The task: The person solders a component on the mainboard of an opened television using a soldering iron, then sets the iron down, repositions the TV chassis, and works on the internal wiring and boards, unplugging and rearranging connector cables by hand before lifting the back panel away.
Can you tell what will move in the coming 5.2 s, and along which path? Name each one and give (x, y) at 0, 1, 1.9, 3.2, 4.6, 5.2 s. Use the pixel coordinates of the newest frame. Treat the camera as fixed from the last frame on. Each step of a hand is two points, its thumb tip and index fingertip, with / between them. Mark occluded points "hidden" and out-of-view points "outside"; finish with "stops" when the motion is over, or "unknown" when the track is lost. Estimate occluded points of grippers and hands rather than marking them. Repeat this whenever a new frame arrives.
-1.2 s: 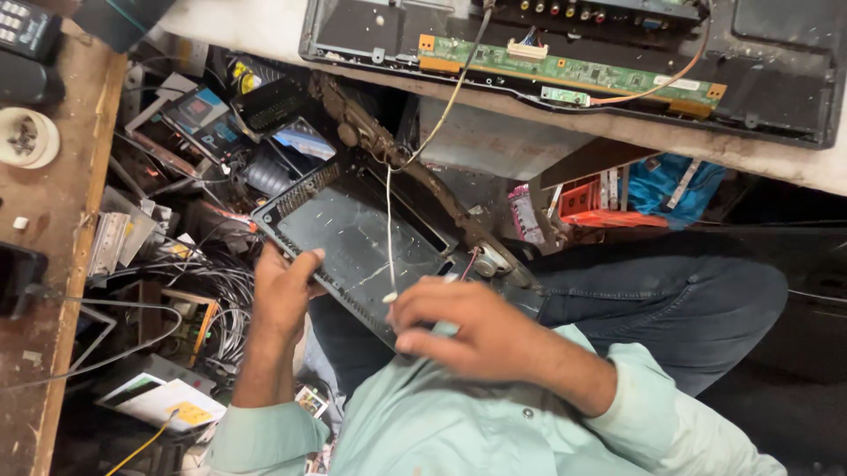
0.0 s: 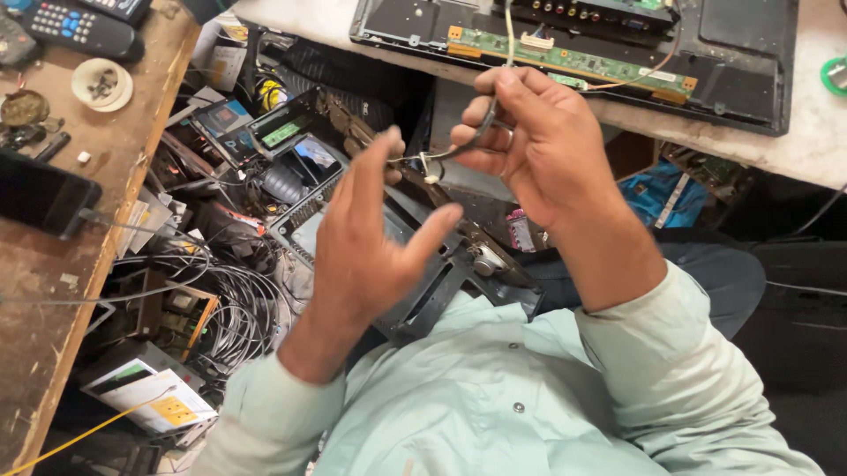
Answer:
black plastic TV back panel: (397, 245) (397, 245) (397, 245) (397, 245) (388, 242) (372, 258)
dark gray TV power cord: (482, 128) (453, 141) (625, 234) (394, 219) (405, 135) (526, 130)
left hand: (434, 211)/(397, 144) (418, 78)/(434, 89) (509, 257)/(523, 234) (428, 189)/(424, 182) (323, 256)/(333, 255) (299, 264)/(297, 248)
right hand: (508, 74)/(484, 83) (472, 222)/(454, 233) outside (442, 187)/(443, 173) (549, 223)/(575, 221) (545, 214)/(587, 171)

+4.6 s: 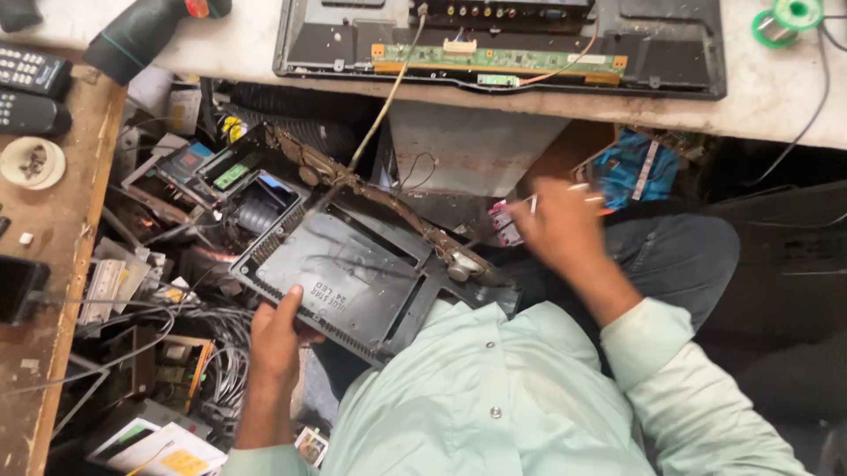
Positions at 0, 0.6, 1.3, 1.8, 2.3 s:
black plastic TV back panel: (360, 262) (340, 283) (331, 218) outside (766, 325)
dark gray TV power cord: (360, 152) (478, 128) hidden hidden hidden
left hand: (295, 287)/(308, 283) (264, 303)/(262, 286) (275, 306)/(267, 241) outside (661, 405)/(652, 378)
right hand: (516, 215)/(543, 208) (509, 208)/(544, 158) outside/(739, 185) outside (756, 348)/(775, 350)

